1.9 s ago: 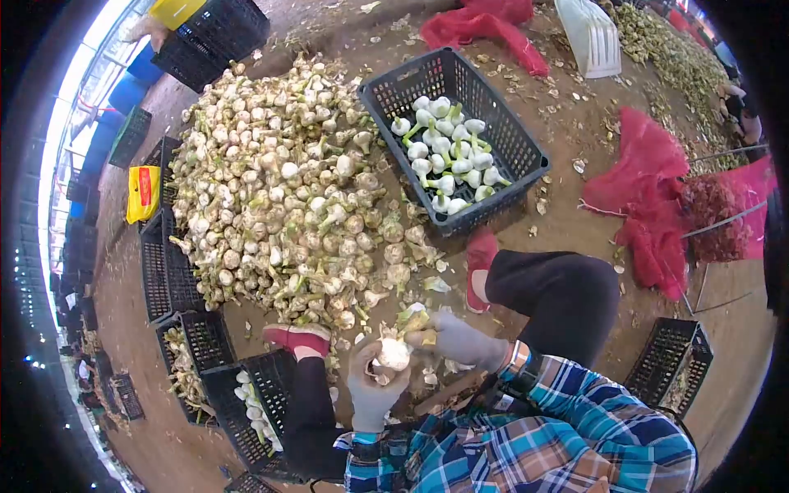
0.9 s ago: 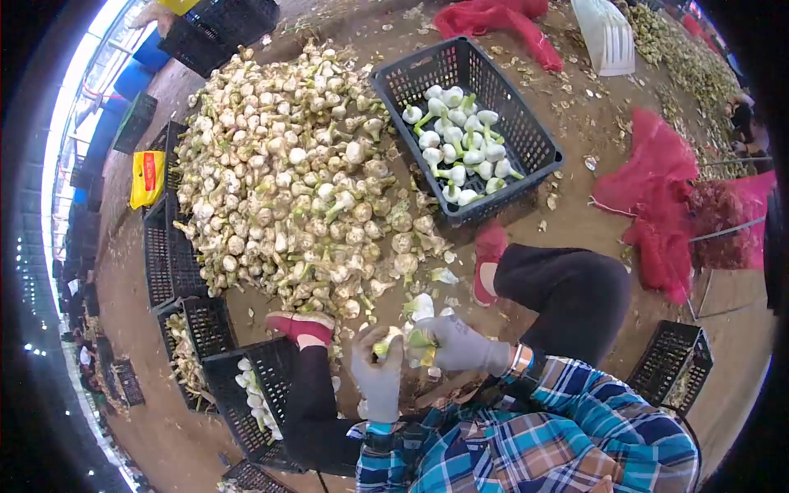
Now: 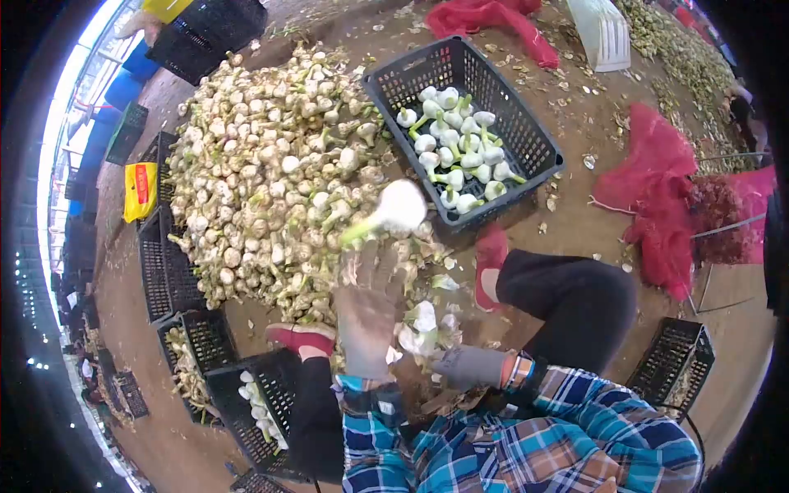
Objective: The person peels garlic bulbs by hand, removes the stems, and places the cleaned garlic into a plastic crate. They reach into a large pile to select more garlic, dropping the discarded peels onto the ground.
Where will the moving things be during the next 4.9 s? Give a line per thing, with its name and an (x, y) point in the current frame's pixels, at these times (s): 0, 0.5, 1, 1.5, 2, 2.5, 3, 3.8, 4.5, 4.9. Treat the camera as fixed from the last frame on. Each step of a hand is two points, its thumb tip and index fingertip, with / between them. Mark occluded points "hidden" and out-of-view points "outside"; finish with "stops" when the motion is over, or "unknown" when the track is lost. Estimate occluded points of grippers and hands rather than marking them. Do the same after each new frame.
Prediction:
large garlic bulb with green stem: (401, 206) (484, 121) stops
large garlic bulb with short stem: (405, 267) (405, 267) (405, 267) (405, 267) (394, 319) (409, 343) (399, 346) (401, 344) (373, 358) (318, 356)
small knife with yellow handle: (433, 371) (429, 372) (425, 372) (429, 362) (438, 323) (448, 328) (441, 344) (437, 356) (445, 356) (446, 395)
left hand: (335, 290)/(357, 256) (419, 272)/(394, 269) (400, 287)/(390, 284) (410, 275)/(402, 279) (403, 332)/(395, 313) (431, 361)/(392, 333) (411, 358)/(387, 336) (387, 352)/(373, 335) (357, 354)/(360, 339) (308, 350)/(320, 335)
right hand: (450, 380)/(440, 372) (440, 376)/(431, 365) (417, 371)/(418, 360) (437, 363)/(431, 353) (426, 324)/(420, 310) (428, 325)/(430, 333) (428, 350)/(429, 337) (425, 353)/(429, 340) (430, 375)/(438, 361) (448, 408)/(441, 399)

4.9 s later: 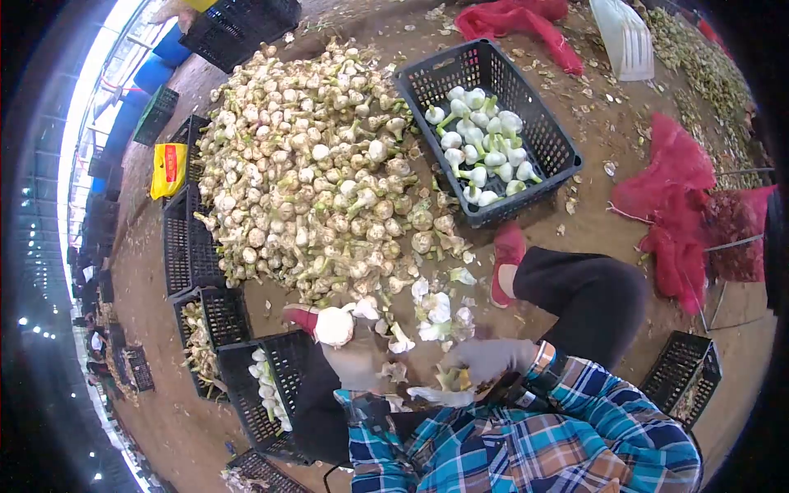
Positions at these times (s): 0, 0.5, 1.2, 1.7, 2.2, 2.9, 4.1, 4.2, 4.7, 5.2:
large garlic bulb with short stem: (334, 327) (404, 337) (479, 190) (539, 164) stops
round garlic bulb: (423, 242) (423, 242) (421, 245) (420, 248) (407, 277) (408, 324) (420, 333) (419, 334) (416, 339) (360, 335)
small knife with yellow handle: (454, 377) (442, 337) hidden hidden hidden (459, 324) (462, 320) (461, 323) (458, 335) (456, 338)
left hand: (324, 323)/(338, 309) (390, 333)/(395, 316) (423, 227)/(430, 205) (425, 244)/(410, 231) (412, 276)/(406, 260) (428, 335)/(399, 310) (428, 346)/(428, 330) (430, 346)/(423, 329) (445, 351)/(409, 320) (361, 346)/(359, 323)
right hand: (454, 390)/(448, 380) (438, 337)/(426, 322) (456, 355)/(443, 343) (452, 351)/(439, 337) (434, 334)/(431, 317) (439, 323)/(432, 311) (447, 332)/(442, 306) (446, 334)/(440, 309) (447, 342)/(431, 312) (449, 336)/(443, 323)

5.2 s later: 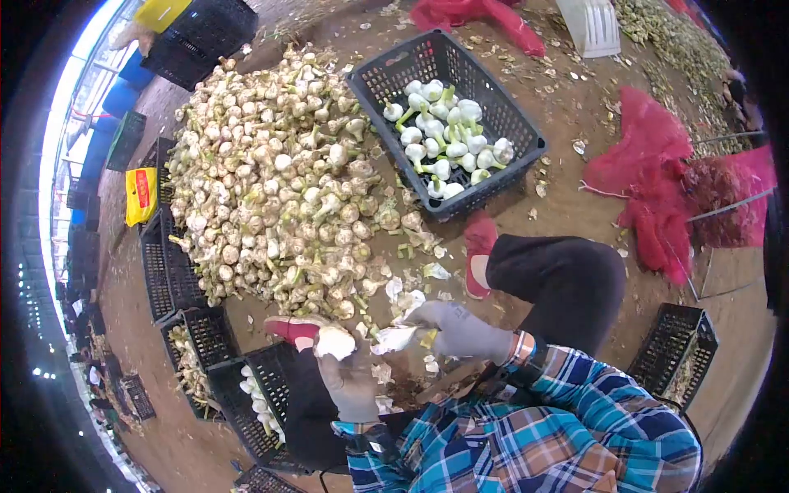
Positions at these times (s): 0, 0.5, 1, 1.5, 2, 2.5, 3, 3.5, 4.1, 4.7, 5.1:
round garlic bulb: (335, 343) (377, 340) (393, 338) (385, 339) (378, 345) (390, 348) (390, 349) (380, 354) (337, 359) hidden hidden
small knife with yellow handle: (427, 338) (420, 351) (423, 328) (419, 334) (416, 358) (420, 334) (418, 347) hidden hidden (417, 354) (410, 348)
left hand: (330, 355)/(328, 332) (373, 356)/(358, 322) (400, 352)/(374, 324) (386, 345)/(373, 324) (391, 355)/(361, 332) (399, 362)/(376, 335) (387, 360)/(379, 332) (358, 354)/(375, 337) (314, 370)/(331, 353) (328, 283)/(314, 285) (328, 278)/(312, 282)
right hand: (419, 337)/(411, 324) (403, 344)/(397, 322) (413, 321)/(417, 313) (405, 327)/(414, 317) (400, 350)/(395, 331) (410, 332)/(408, 320) (412, 337)/(415, 327) (428, 378)/(421, 370) (417, 383)/(405, 375) (426, 352)/(418, 344) (415, 349)/(410, 340)

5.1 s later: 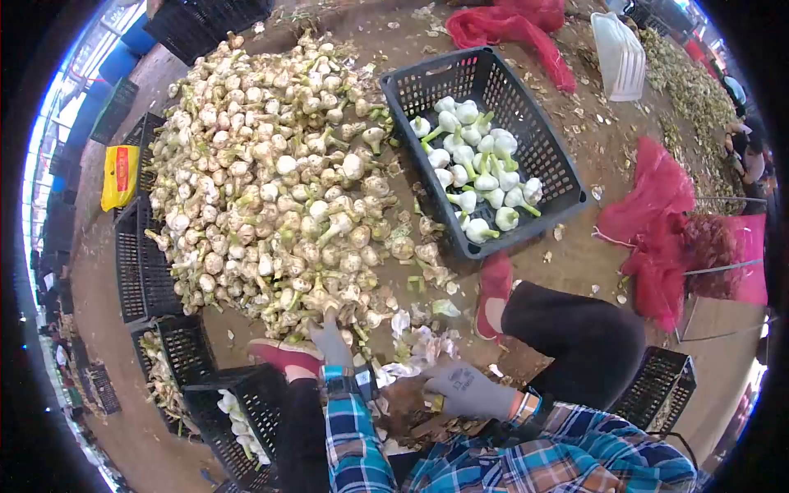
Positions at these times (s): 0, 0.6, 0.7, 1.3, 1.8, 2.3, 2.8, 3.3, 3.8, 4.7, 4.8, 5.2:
garlic bulb with long stem: (322, 303) (425, 402) (436, 405) (434, 409) (419, 414) (421, 410) (301, 443) hidden hidden hidden hidden hidden
small knife with yellow handle: (434, 402) (464, 391) (466, 387) (460, 398) (457, 406) (462, 400) (454, 392) (444, 389) (429, 388) (467, 380) (471, 383) (474, 395)
left hand: (334, 311)/(312, 311) (436, 412)/(409, 391) (444, 415)/(427, 396) (441, 419)/(424, 399) (412, 425)/(394, 394) (421, 422)/(395, 394) (291, 454)/(291, 440) (255, 367)/(251, 360) (325, 295)/(296, 296) (459, 412)/(428, 400) (459, 415)/(430, 401) (450, 418)/(429, 405)
right hand: (439, 403)/(434, 394) (448, 397)/(436, 385) (450, 390)/(444, 390) (447, 401)/(453, 402) (442, 410)/(440, 398) (448, 411)/(445, 400) (437, 394)/(429, 384) (431, 388)/(426, 381) (416, 387)/(417, 379) (449, 382)/(443, 382) (454, 382)/(451, 390) (459, 397)/(457, 397)

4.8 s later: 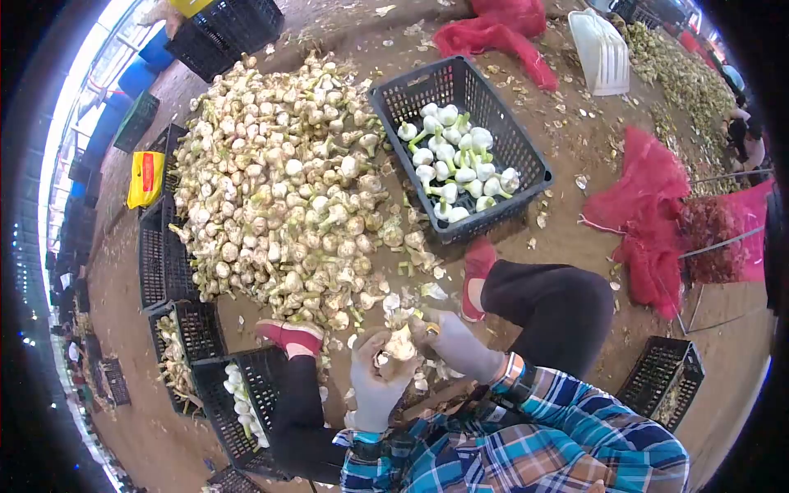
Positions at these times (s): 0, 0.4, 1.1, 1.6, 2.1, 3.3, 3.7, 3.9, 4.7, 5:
garlic bulb with yellow-green stem: (398, 345) (395, 349) (385, 350) (382, 352) (354, 371) (238, 415) hidden hidden hidden hidden
small knife with yellow handle: (428, 329) (428, 337) (419, 348) (418, 359) (427, 345) hidden hidden (408, 357) (421, 326) (423, 328)
left hand: (417, 359)/(385, 337) (408, 362)/(384, 339) (376, 353)/(377, 338) (388, 351)/(376, 337) (330, 360)/(350, 349) (238, 418)/(240, 395) (307, 291)/(293, 283) (326, 274)/(315, 276) (392, 347)/(370, 325) (408, 359)/(385, 342)
right hand: (409, 324)/(412, 338) (411, 334)/(414, 341) (403, 346)/(408, 339) (406, 353)/(413, 344) (413, 349)/(426, 344) (425, 385)/(418, 375) (424, 368)/(409, 354) (403, 358)/(400, 346) (401, 327)/(401, 325) (406, 324)/(406, 332)

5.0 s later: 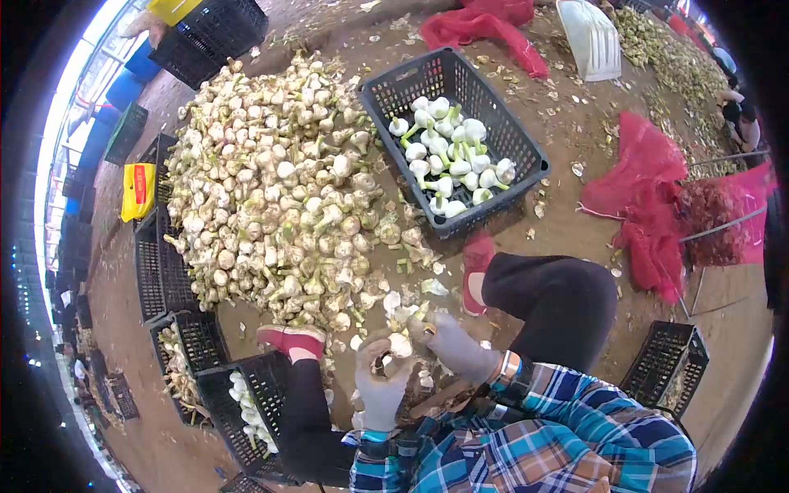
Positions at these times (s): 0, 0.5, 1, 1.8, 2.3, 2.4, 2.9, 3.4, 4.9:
small garlic bulb with green stem: (398, 345) (396, 348) (385, 349) (376, 359) (276, 378) (250, 410) hidden hidden hidden
small garlic bulb with pale stem: hidden hidden hidden hidden hidden hidden hidden (353, 278) (383, 343)
small knife with yellow handle: (425, 328) (421, 342) (417, 353) (425, 345) hidden hidden hidden (414, 361) (418, 350)
left hand: (411, 360)/(388, 344) (408, 361)/(381, 347) (378, 352)/(380, 340) (361, 359)/(365, 344) (268, 393)/(271, 368) (247, 421)/(247, 394) (339, 279)/(333, 277) (359, 293)/(352, 281) (380, 357)/(367, 337)
right hand: (407, 326)/(409, 333) (405, 341)/(411, 345) (401, 351)/(406, 339) (409, 356)/(409, 352) (440, 393)/(420, 384) (448, 386)/(428, 379) (430, 374)/(415, 360) (411, 358)/(408, 349) (404, 348)/(408, 332)

